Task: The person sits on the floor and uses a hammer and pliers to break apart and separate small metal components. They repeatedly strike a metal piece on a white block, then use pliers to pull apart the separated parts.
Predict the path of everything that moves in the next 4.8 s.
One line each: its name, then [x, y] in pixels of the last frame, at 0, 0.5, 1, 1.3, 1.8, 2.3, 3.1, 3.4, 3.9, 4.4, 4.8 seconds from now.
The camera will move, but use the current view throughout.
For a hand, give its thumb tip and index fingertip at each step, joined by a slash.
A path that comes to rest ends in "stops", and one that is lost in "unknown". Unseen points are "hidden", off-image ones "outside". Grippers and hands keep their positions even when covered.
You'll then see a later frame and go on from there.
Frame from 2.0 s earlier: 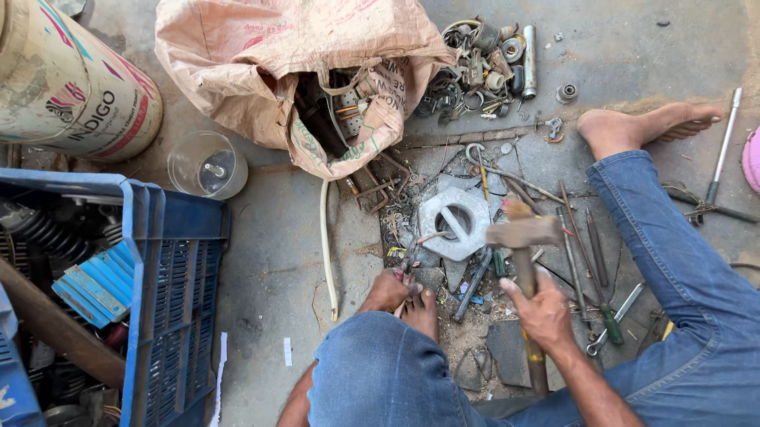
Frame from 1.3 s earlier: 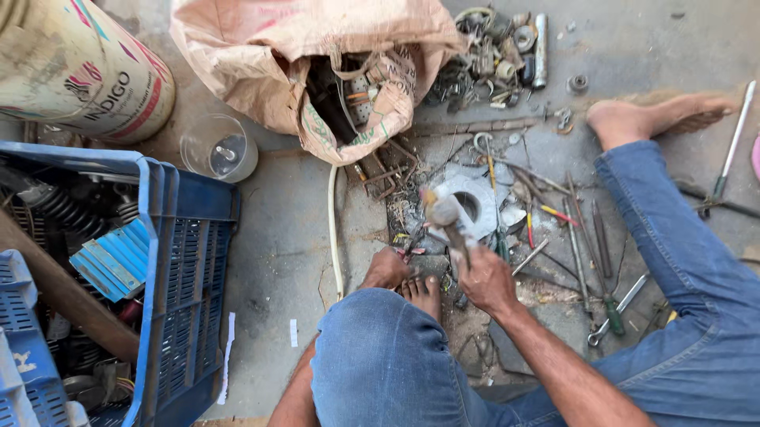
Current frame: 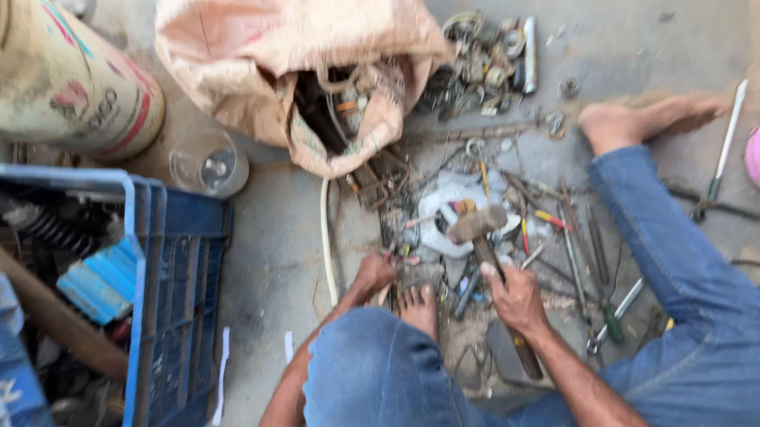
wooden-handled hammer: [486, 250] [452, 230] [448, 228] [459, 213] [460, 211] [444, 215] [464, 221] [467, 216] [458, 230] [487, 211] [481, 218]
red-handled pliers: [391, 250] [394, 247] [394, 245] [391, 242] [390, 244] [397, 240] [402, 236] [402, 238] stops
small copper-colored metal strip: [420, 221] [419, 221] [417, 221] [423, 217] [417, 214] [422, 213] [428, 211] [431, 215] [429, 220] [441, 216] [435, 218]
left hand: [394, 269]/[389, 272] [403, 267]/[394, 267] [400, 258]/[391, 261] [400, 255]/[393, 258] [405, 257]/[394, 259] [410, 258]/[401, 261] stops
right hand: [484, 262]/[493, 273] [454, 246]/[462, 242] [450, 243]/[458, 225] [467, 236]/[475, 215] [469, 232]/[475, 206] [462, 242]/[463, 209] [467, 239]/[476, 228] [481, 235]/[494, 242] [472, 244]/[489, 250] [485, 232]/[492, 238] [492, 238]/[497, 253]

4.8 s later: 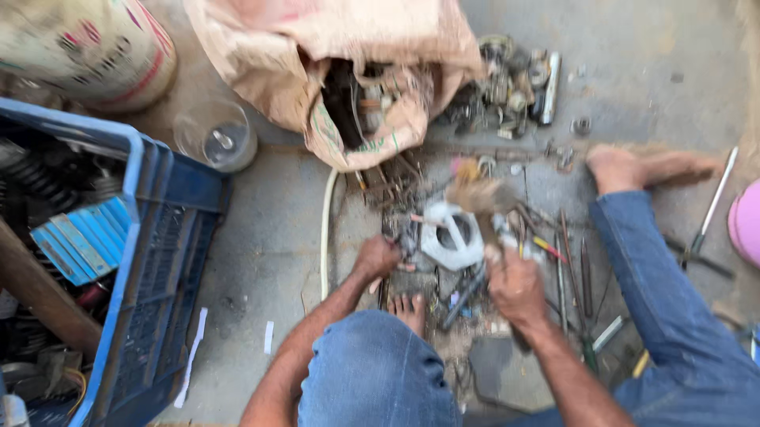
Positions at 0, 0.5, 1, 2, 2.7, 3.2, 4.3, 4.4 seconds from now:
wooden-handled hammer: [488, 228] [446, 246] [505, 296] [497, 287] [497, 287] [517, 272] [453, 221] [462, 226]
red-handled pliers: [395, 240] [391, 236] [395, 235] [422, 256] [403, 247] [408, 253] [400, 236] [402, 241]
small copper-colored metal strip: [426, 221] [431, 225] [437, 231] [463, 225] [424, 213] [427, 222] [421, 209] [426, 215]
left hand: [397, 253]/[391, 256] [395, 252]/[386, 251] [391, 252]/[378, 255] [432, 271]/[421, 276] [413, 263]/[402, 264] [418, 269]/[409, 261] [407, 267]/[400, 260] [406, 266]/[402, 261]
right hand: [491, 248]/[491, 264] [458, 274]/[466, 277] [493, 293]/[512, 294] [463, 226]/[473, 215] [501, 293]/[524, 292] [492, 294]/[498, 297] [455, 241]/[465, 247] [463, 241]/[471, 253]

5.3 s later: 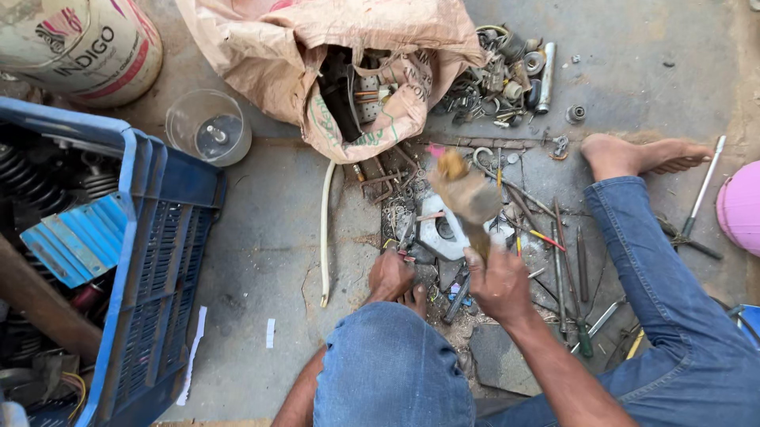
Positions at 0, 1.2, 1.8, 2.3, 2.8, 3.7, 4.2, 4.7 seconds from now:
wooden-handled hammer: [476, 225] [462, 226] [450, 229] [512, 275] [513, 278] [516, 265] [512, 260] [508, 262]
red-handled pliers: [404, 242] [395, 240] [388, 242] [380, 228] [373, 229] [383, 210] [386, 210] [388, 241]
small copper-colored metal strip: [430, 216] [419, 213] [409, 215] [401, 197] hidden hidden hidden hidden
left hand: [404, 267]/[400, 262] [393, 266]/[390, 258] [389, 258]/[384, 253] [389, 256]/[382, 257] [381, 254]/[374, 249] [383, 224]/[366, 221] [386, 227]/[368, 226] [400, 261]/[384, 254]
right hand: [472, 253]/[478, 254] [461, 251]/[469, 260] [453, 252]/[464, 254] [487, 286]/[493, 296] [480, 287]/[483, 285] [491, 287]/[497, 289] stops

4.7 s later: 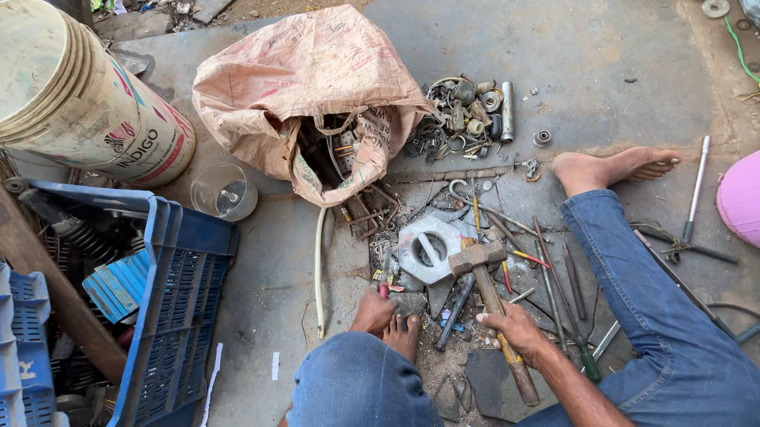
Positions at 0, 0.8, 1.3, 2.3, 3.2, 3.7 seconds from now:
wooden-handled hammer: [488, 292] [426, 261] [427, 255] [467, 275] [488, 302] [488, 302]
red-handled pliers: [385, 282] [399, 286] [405, 287] [394, 288] [400, 297] [399, 295]
small copper-colored metal strip: hidden hidden hidden [408, 249] [427, 267] [428, 267]
left hand: [396, 300]/[382, 295] [412, 309]/[401, 303] [420, 308]/[403, 303] [404, 307]/[403, 308] [397, 329]/[403, 318] [402, 324]/[409, 310]
right hand: [479, 320]/[488, 320] [446, 294]/[451, 289] [442, 290]/[455, 282] [465, 311]/[470, 308] [442, 265]/[433, 262] [435, 270]/[434, 263]

